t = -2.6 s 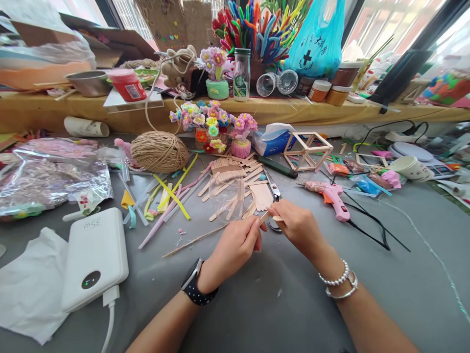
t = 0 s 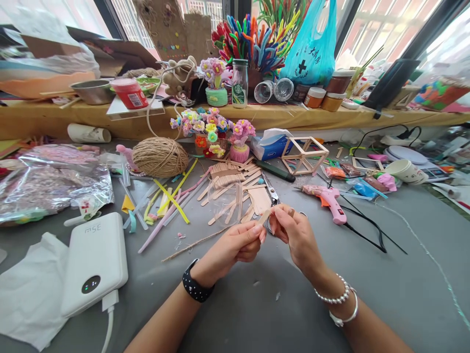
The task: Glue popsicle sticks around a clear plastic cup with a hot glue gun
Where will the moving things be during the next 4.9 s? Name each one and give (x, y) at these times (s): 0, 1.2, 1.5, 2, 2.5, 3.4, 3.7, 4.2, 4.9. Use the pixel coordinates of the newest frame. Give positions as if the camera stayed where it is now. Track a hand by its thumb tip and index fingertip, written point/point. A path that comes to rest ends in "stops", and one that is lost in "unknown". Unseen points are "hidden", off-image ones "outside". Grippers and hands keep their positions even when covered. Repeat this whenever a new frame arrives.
wooden popsicle stick: (292, 212) (288, 219) (290, 221) (291, 223) hidden hidden hidden hidden hidden
left hand: (263, 227)/(261, 243) (262, 222)/(262, 252) (264, 225)/(262, 252) (267, 229)/(261, 257) (254, 222)/(259, 218) (250, 225)/(260, 208) (254, 230)/(265, 211) (254, 229)/(265, 211) (252, 227)/(262, 211)
right hand: (275, 210)/(274, 227) (277, 213)/(274, 232) (275, 214)/(275, 235) (277, 216)/(277, 237) (268, 212)/(259, 225) (263, 214)/(256, 231) (265, 217)/(260, 237) (266, 219)/(263, 241) (266, 216)/(266, 233)

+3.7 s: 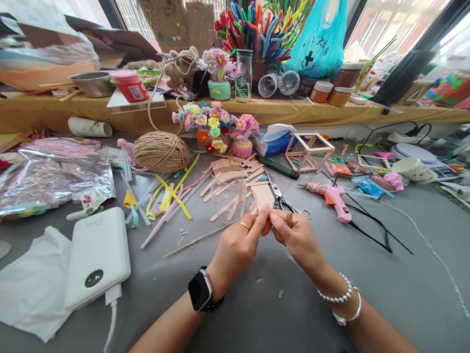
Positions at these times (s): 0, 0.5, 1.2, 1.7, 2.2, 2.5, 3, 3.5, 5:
right hand: (269, 214)/(264, 234) (270, 217)/(267, 239) (270, 214)/(269, 231) (269, 211)/(267, 229) (271, 216)/(275, 229) (271, 216)/(271, 228) (270, 215)/(266, 227) (270, 216)/(265, 227) (270, 216)/(270, 233)

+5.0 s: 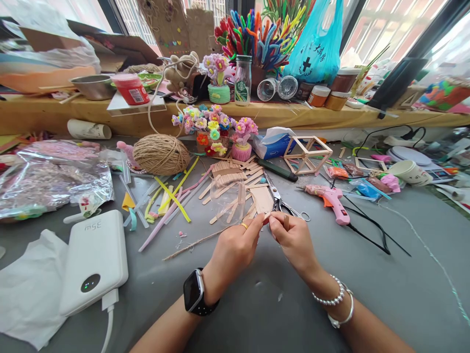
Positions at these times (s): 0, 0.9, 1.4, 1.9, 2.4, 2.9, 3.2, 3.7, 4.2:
left hand: (258, 229)/(263, 216) (255, 226)/(260, 212) (255, 228)/(263, 212) (257, 230)/(264, 215) (259, 228)/(268, 220) (261, 231)/(267, 223) (263, 229)/(267, 223) (267, 226)/(270, 239) (266, 223)/(269, 238)
right hand: (269, 218)/(269, 235) (265, 220)/(260, 226) (266, 219)/(262, 226) (270, 220)/(279, 236) (269, 219)/(265, 230) (270, 215)/(269, 229) (270, 216)/(269, 232) (272, 217)/(276, 235) (271, 218)/(274, 235)

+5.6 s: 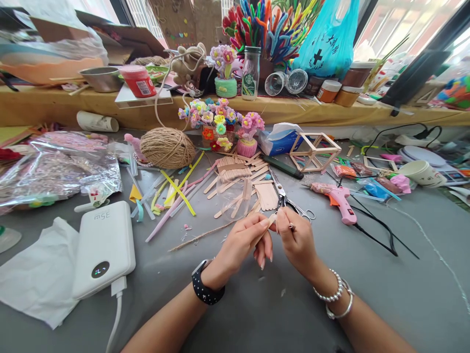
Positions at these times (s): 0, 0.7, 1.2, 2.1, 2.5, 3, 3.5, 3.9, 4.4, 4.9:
clear plastic cup with sticks: (234, 198) (234, 198) (234, 198) (234, 198) (234, 198) (234, 198) (234, 198) (234, 198) (230, 193) (248, 199)
wooden popsicle stick: (271, 220) (268, 218) (268, 220) (260, 209) (267, 210) (256, 206) (269, 216) (283, 200) (283, 194) (261, 201)
wooden popsicle stick: (290, 227) (283, 220) (280, 226) (295, 215) (301, 210) (288, 215) (295, 214) (326, 199) (328, 203) (318, 231)
left hand: (270, 221)/(274, 234) (268, 227)/(271, 226) (269, 227)/(272, 232) (265, 215)/(272, 222) (266, 216)/(272, 221) (252, 209)/(260, 218) (271, 221)/(274, 231) (255, 219)/(251, 207) (252, 206)/(212, 175) (245, 200)/(238, 183)
right hand: (280, 215)/(282, 234) (272, 215)/(275, 229) (273, 216)/(274, 229) (299, 199)/(299, 216) (285, 203)/(283, 207) (276, 208)/(267, 207) (272, 214)/(271, 221) (304, 190)/(304, 204) (301, 194)/(298, 193) (283, 218)/(283, 214)

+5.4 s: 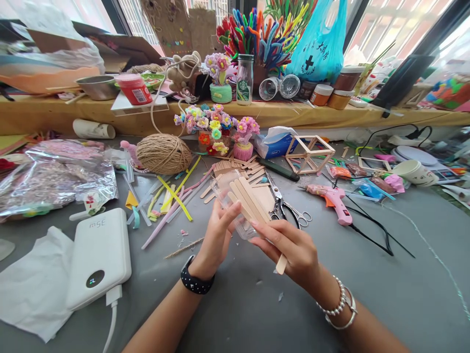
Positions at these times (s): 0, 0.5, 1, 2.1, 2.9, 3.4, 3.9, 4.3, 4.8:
clear plastic cup with sticks: (241, 206) (243, 208) (242, 208) (244, 213) (247, 214) (248, 217) (244, 214) (226, 194) (237, 197)
wooden popsicle stick: (282, 263) (275, 269) (272, 272) (270, 266) (277, 230) (276, 231) (271, 236) (288, 206) (286, 206)
left hand: (240, 201)/(232, 183) (244, 203)/(237, 182) (240, 202)/(235, 184) (243, 205)/(237, 185) (245, 206)/(252, 194) (248, 209)/(257, 196) (251, 213)/(244, 191) (240, 199)/(219, 180) (241, 199)/(231, 181)
right hand: (258, 241)/(253, 222) (256, 246)/(252, 224) (252, 249)/(251, 224) (252, 248)/(245, 225) (250, 254)/(265, 191) (252, 263)/(260, 194) (249, 254)/(258, 197) (294, 208)/(281, 191) (278, 203)/(270, 196)

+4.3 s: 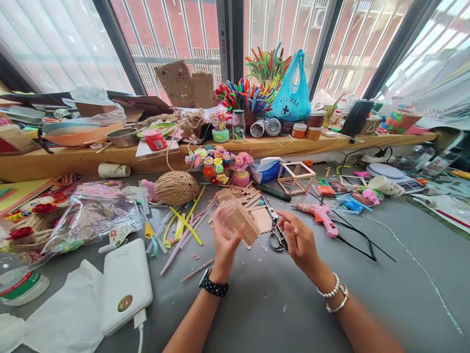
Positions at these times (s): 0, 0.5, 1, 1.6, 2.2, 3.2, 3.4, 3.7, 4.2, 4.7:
clear plastic cup with sticks: (234, 218) (242, 219) (251, 228) (254, 228) (251, 231) (262, 243) (251, 229) (252, 224) (258, 230) (254, 225)
left hand: (244, 221)/(226, 207) (245, 221)/(236, 207) (254, 226)/(244, 209) (260, 233)/(245, 207) (255, 230)/(248, 211) (264, 240)/(262, 219) (250, 226)/(246, 209) (254, 227)/(247, 210) (243, 225)/(232, 208) (245, 223)/(236, 220)
right hand: (287, 225)/(276, 212) (275, 222)/(268, 217) (254, 254)/(261, 212) (260, 243)/(266, 211) (258, 250)/(254, 219) (261, 278)/(259, 222) (259, 254)/(271, 208) (254, 251)/(262, 214) (266, 248)/(260, 217) (272, 233)/(263, 226)

